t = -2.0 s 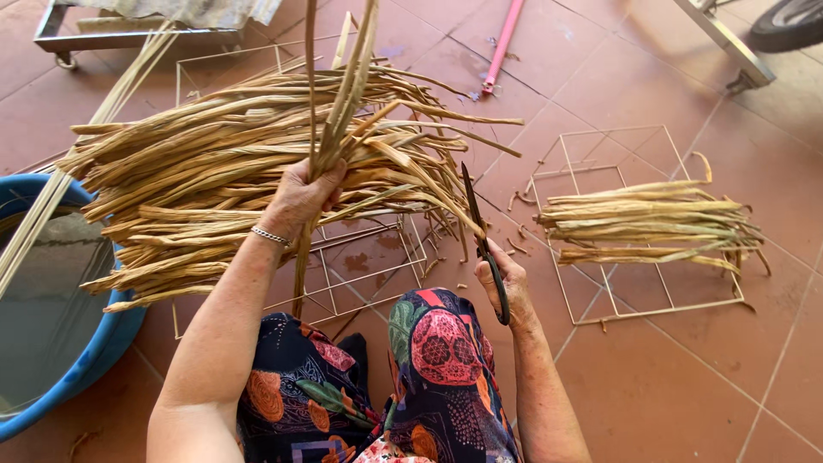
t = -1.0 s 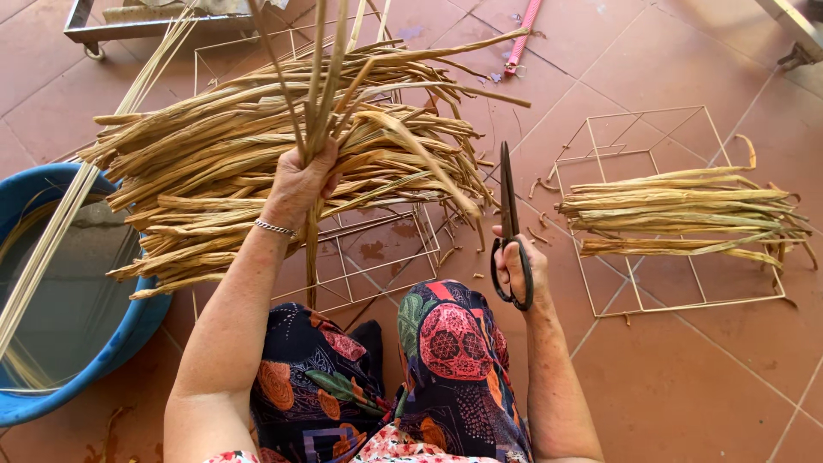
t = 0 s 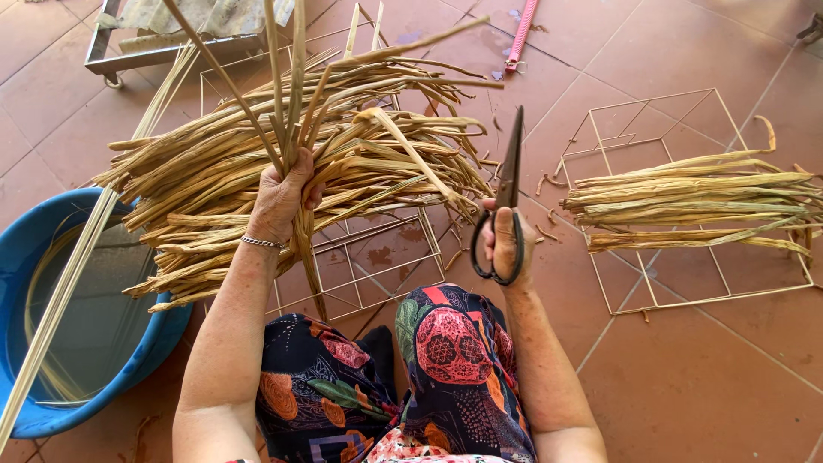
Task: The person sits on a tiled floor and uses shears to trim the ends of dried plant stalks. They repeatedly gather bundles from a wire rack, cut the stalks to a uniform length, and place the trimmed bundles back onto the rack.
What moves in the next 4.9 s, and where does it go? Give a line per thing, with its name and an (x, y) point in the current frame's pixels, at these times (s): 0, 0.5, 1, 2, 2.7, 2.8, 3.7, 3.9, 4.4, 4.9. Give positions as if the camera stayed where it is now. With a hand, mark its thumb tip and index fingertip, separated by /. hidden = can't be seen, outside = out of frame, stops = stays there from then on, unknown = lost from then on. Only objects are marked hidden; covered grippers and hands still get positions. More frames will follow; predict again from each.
black-handled metal shears: (507, 203) (484, 230) (477, 238) (486, 207) (389, 193) (388, 197) (396, 221) stops
bundle of dried plant stalks: (291, 135) (262, 138) (221, 150) (266, 143) (265, 127) (260, 131) (401, 156) (436, 112) (714, 24) (695, 177)
left hand: (305, 155)/(316, 175) (270, 150)/(296, 148) (239, 161)/(261, 152) (299, 163)/(308, 172) (295, 147)/(277, 135) (290, 148)/(269, 131) (454, 207)/(374, 91) (420, 190)/(352, 77) (579, 191)/(566, 64) (593, 274)/(601, 209)
right hand: (504, 213)/(483, 207) (483, 242)/(483, 220) (473, 256)/(471, 231) (485, 217)/(474, 207) (401, 218)/(401, 184) (399, 225)/(401, 189) (377, 148)/(364, 122) (455, 64)/(446, 65) (635, 17)/outside (615, 200)/(628, 186)

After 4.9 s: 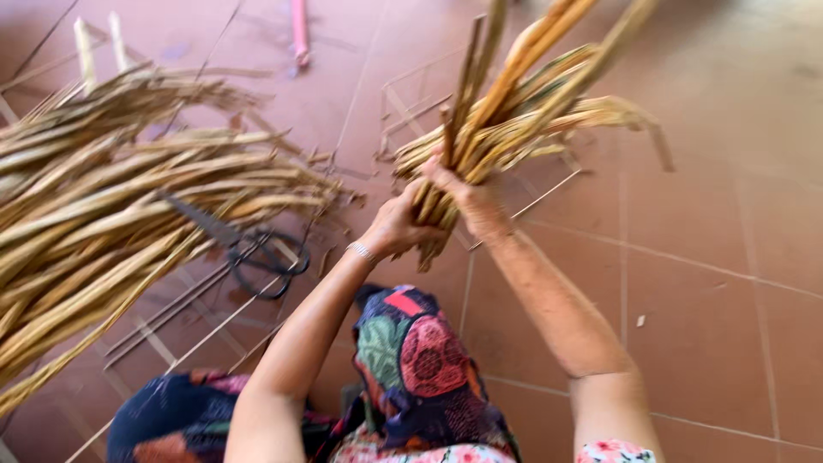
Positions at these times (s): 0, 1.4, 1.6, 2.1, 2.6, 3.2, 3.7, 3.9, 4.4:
bundle of dried plant stalks: (482, 129) (416, 164) (394, 145) (499, 163) (590, 225) (586, 249) (565, 245) (568, 247) (574, 283)
left hand: (444, 235)/(431, 177) (420, 218)/(420, 194) (416, 181)/(410, 173) (462, 176)/(446, 125) (473, 295)/(483, 232) (476, 290)/(490, 257) (436, 268)/(454, 234) (418, 263)/(437, 224) (433, 259)/(459, 237)
right hand: (429, 166)/(436, 150) (410, 202)/(416, 173) (416, 234)/(436, 159) (467, 182)/(477, 153) (549, 221)/(543, 212) (547, 237)/(542, 230) (639, 244)/(606, 224) (671, 244)/(646, 226) (692, 295)/(687, 294)

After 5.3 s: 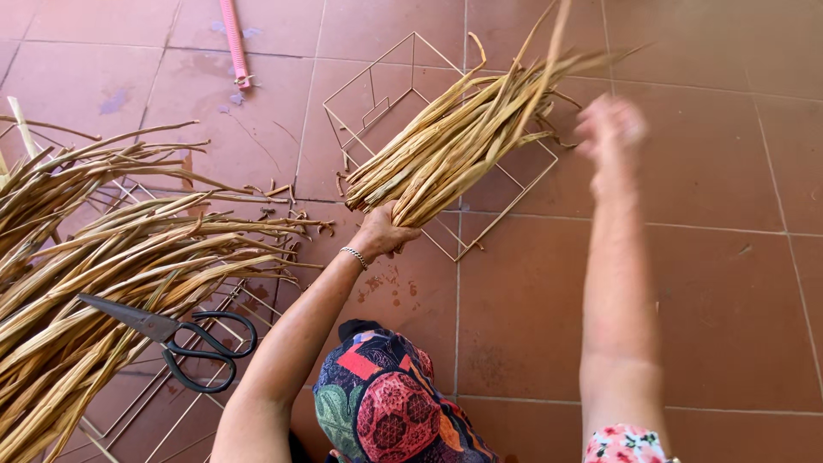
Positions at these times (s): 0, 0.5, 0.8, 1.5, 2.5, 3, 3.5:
left hand: (420, 231)/(414, 214) (417, 212)/(398, 201) (412, 199)/(395, 193) (335, 179)/(331, 182) (331, 170)/(293, 129) (120, 309)/(112, 293) (114, 344)/(107, 341)
right hand: (597, 102)/(600, 106) (464, 188)/(479, 186) (458, 186)/(472, 181) (462, 181)/(507, 162) (394, 291)/(394, 275) (395, 292)/(397, 278) (238, 346)/(233, 332)

